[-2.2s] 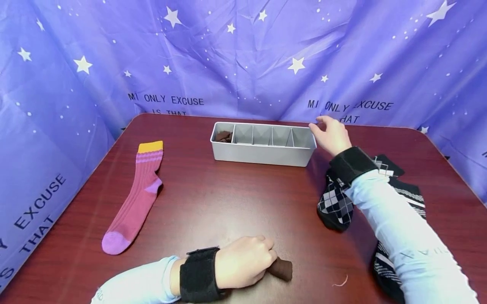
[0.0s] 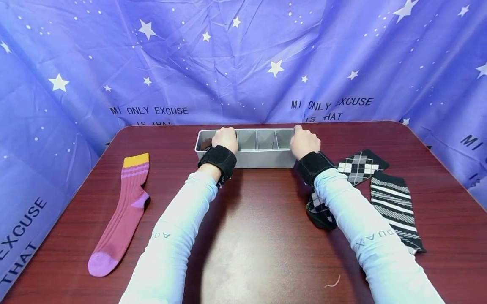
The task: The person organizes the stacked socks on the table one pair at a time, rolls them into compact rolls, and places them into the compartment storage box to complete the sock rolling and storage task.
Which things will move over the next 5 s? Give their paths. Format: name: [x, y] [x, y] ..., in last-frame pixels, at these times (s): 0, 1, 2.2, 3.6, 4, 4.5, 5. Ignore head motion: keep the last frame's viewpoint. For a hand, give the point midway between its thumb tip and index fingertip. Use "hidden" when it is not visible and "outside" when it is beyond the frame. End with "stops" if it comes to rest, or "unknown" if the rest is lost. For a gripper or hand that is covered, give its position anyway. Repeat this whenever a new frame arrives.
black and gray argyle sock: [346, 173] [346, 173] [298, 201] [268, 243] [270, 242] [267, 240] [265, 238]
left hand: [239, 137] [241, 137] [278, 263] [270, 201] [268, 249] outside outside
right hand: [303, 133] [304, 130] [316, 196] outside outside outside outside

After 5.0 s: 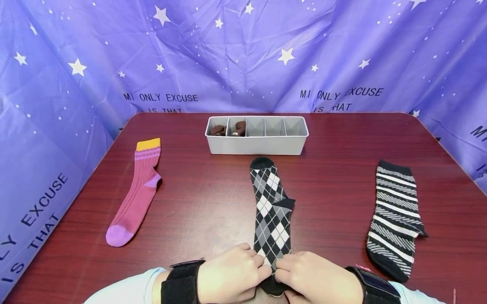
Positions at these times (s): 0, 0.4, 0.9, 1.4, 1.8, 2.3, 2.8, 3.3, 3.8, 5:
black and gray argyle sock: [272, 220] [272, 219] [272, 217] [272, 216] [272, 213] [272, 210] [271, 210] [269, 207] [267, 207] [267, 217]
left hand: [264, 280] [264, 281] [271, 272] [268, 268] [268, 262] [267, 258] [263, 253] [261, 248] [269, 241] [269, 252]
right hand: [293, 291] [300, 286] [297, 271] [287, 279] [288, 269] [285, 252] [287, 260] [287, 247] [286, 239] [287, 251]

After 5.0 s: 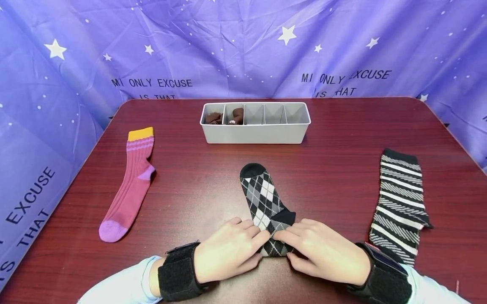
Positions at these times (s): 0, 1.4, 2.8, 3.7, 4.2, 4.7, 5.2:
black and gray argyle sock: [267, 211] [264, 209] [263, 214] [265, 215] [268, 217] [265, 221] [268, 224]
left hand: [268, 249] [266, 242] [270, 245] [270, 232] [268, 236] [266, 240] [269, 234]
right hand: [288, 248] [286, 242] [284, 249] [280, 245] stops

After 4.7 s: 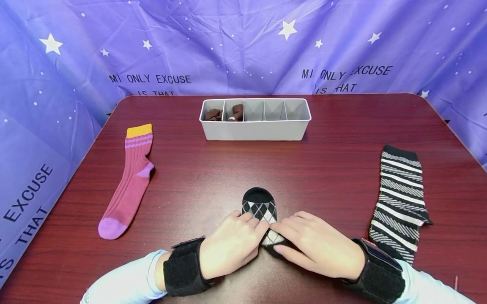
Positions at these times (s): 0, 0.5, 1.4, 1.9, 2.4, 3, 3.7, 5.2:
black and gray argyle sock: [265, 219] [268, 221] [270, 233] [271, 232] [268, 228] [272, 240] [267, 236] [266, 222]
left hand: [266, 237] [269, 232] [267, 233] [268, 230] [267, 229] [266, 237] [269, 231] [276, 220]

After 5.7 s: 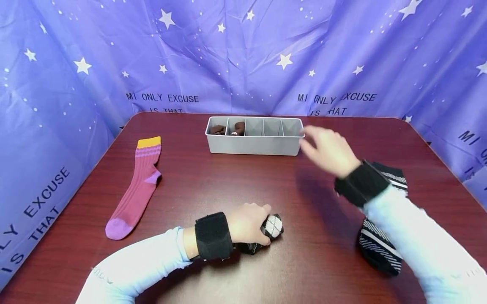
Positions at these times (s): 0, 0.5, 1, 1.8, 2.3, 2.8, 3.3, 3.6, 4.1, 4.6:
black and gray argyle sock: [267, 230] [250, 150] [256, 124] hidden hidden [261, 132] [254, 128] stops
black and white striped sock: [379, 235] [379, 235] [379, 235] [379, 235] [379, 235] [379, 235] [383, 224] [374, 225] [296, 191] [278, 219]
left hand: [273, 234] [258, 152] [264, 120] [264, 120] [262, 125] [266, 115] [271, 218] [266, 223] [249, 204] [269, 216]
right hand: [306, 139] [307, 125] [307, 127] [307, 129] [308, 129] [309, 125] [365, 163] [338, 170] [251, 213] [246, 271]

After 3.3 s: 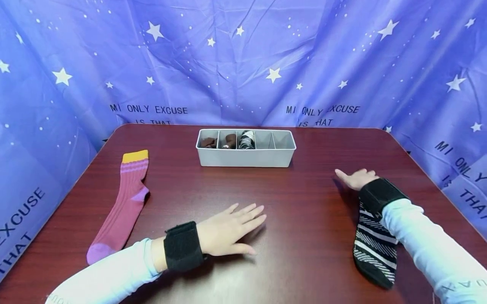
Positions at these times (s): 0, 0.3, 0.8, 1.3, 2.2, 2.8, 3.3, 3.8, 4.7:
black and white striped sock: [374, 232] [367, 233] [291, 203] [273, 233] [242, 237] [251, 226] [253, 222] [252, 219] [253, 216]
left hand: [267, 232] [262, 237] [244, 219] [264, 229] [254, 206] [267, 184] [268, 181] [257, 274] [255, 274]
right hand: [352, 172] [329, 180] [245, 227] [244, 292] [275, 299] [271, 293] [269, 280] [281, 281] [283, 269]

